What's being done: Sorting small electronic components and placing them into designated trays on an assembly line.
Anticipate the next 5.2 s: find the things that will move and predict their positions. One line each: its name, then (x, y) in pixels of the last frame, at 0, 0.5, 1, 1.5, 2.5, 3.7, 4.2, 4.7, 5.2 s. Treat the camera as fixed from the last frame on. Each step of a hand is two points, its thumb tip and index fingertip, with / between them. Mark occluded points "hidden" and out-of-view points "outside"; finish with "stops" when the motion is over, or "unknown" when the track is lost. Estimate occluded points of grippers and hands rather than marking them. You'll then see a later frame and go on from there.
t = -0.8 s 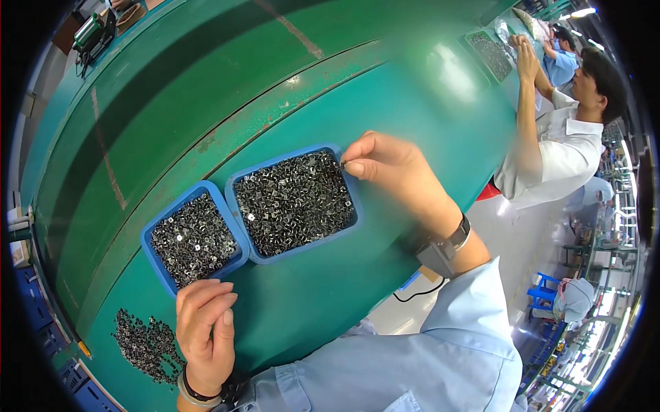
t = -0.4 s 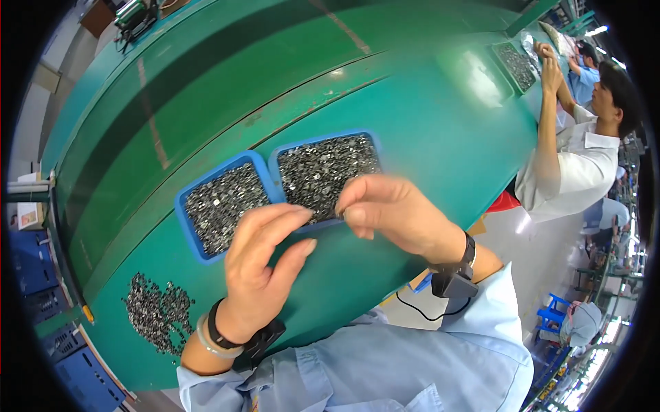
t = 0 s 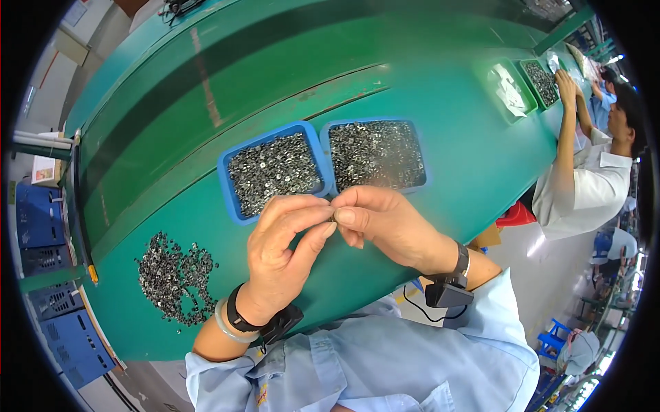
small dark metal component: (334, 215) (287, 253) (274, 259) (277, 252) (278, 249) (275, 246) hidden hidden hidden
left hand: (331, 229)/(327, 213) (287, 261)/(278, 251) (277, 266)/(270, 255) (280, 261)/(273, 254) (280, 258)/(272, 251) (279, 257)/(273, 252) (236, 247)/(232, 239) (240, 243)/(239, 237) (295, 219)/(293, 213)
right hand: (342, 214)/(329, 217) (297, 252)/(286, 259) (284, 259)/(276, 265) (283, 251)/(275, 259) (282, 244)/(280, 262) (282, 248)/(278, 259) (297, 259)/(298, 254) (309, 262)/(311, 258) (339, 274)/(335, 263)

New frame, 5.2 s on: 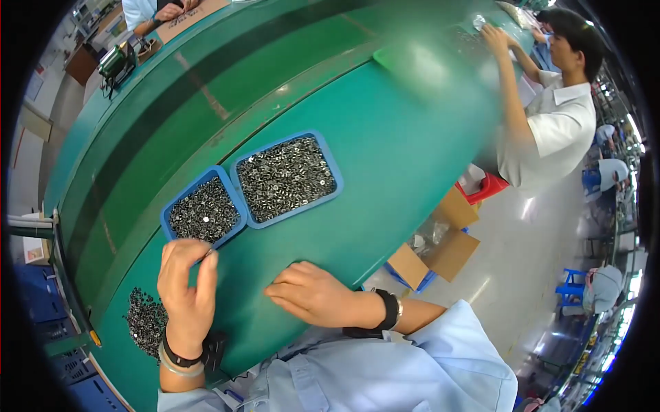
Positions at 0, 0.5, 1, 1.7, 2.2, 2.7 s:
left hand: (212, 257)/(206, 253) (258, 223)/(261, 207) (217, 298)/(216, 288) (200, 340)/(193, 328) (229, 370)/(220, 364) (220, 366)/(212, 358)
right hand: (279, 298)/(271, 289) (338, 167)/(331, 153) (311, 171)/(303, 158) (246, 185)/(235, 178) (189, 252)/(172, 249) (227, 200)/(214, 196)

